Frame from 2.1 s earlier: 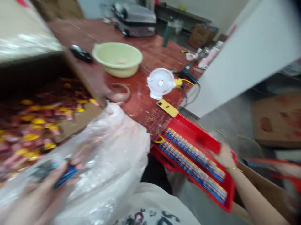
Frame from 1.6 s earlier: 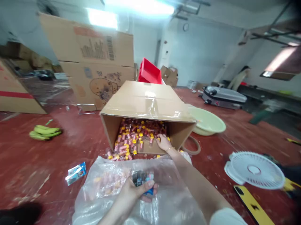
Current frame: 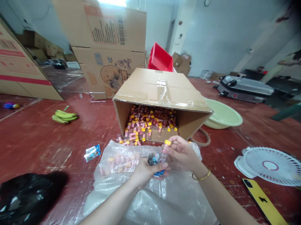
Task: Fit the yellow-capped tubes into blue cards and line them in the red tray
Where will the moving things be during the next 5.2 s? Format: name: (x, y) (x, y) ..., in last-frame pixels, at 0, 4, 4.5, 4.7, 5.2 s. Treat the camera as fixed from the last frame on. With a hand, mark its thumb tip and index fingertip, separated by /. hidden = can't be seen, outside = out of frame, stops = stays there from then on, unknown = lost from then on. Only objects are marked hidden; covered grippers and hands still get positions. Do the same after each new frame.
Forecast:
stack of blue cards: (156, 164) hidden hidden hidden (126, 175)

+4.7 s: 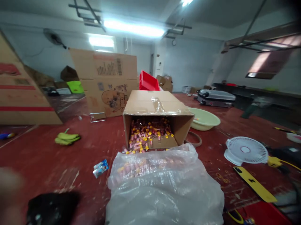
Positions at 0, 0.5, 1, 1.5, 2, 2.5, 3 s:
stack of blue cards: hidden (144, 167) (157, 162) (168, 170) (167, 168) (168, 170) (171, 170)
yellow-capped tube: hidden hidden (157, 137) (183, 169) (185, 164) (184, 152) (179, 157)

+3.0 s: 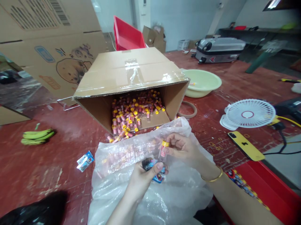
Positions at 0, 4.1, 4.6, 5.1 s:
stack of blue cards: (153, 169) hidden hidden (162, 156)

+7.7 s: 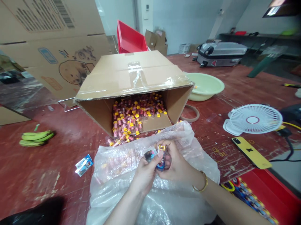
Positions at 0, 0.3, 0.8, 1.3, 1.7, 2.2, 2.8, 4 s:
stack of blue cards: (150, 156) (151, 156) (155, 155) (158, 154) (154, 155) (153, 160) (153, 163) (152, 154)
yellow-capped tube: (161, 156) (161, 156) (264, 189) (240, 178) hidden hidden hidden hidden
yellow-capped tube: hidden hidden hidden hidden hidden (160, 121) (165, 144) (163, 154)
right hand: (157, 173)/(158, 149) (156, 172)/(158, 151) (257, 182)/(273, 184) (245, 178)/(261, 176) (165, 119)/(164, 119) (163, 120)/(161, 116) (169, 145)/(168, 143) (161, 169)/(163, 146)

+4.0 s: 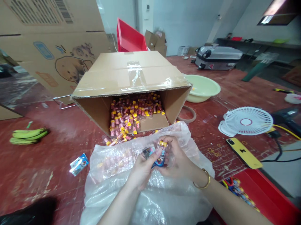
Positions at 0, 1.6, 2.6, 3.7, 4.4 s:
stack of blue cards: (150, 153) hidden (143, 159) (147, 165) (147, 161)
yellow-capped tube: (161, 153) (240, 181) hidden hidden hidden
yellow-capped tube: hidden hidden (157, 123) (161, 140) (170, 146)
right hand: (158, 168)/(161, 146) (258, 174)/(270, 174) (160, 121)/(159, 119) (160, 145)/(167, 138) (161, 140)/(169, 141)

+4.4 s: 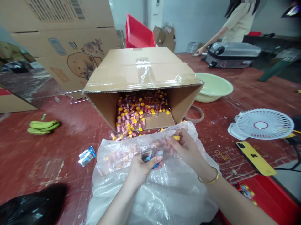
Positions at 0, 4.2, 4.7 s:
yellow-capped tube: hidden (153, 116) (161, 124)
right hand: (167, 138)/(175, 140) (150, 120)/(149, 118) (158, 122)/(158, 123)

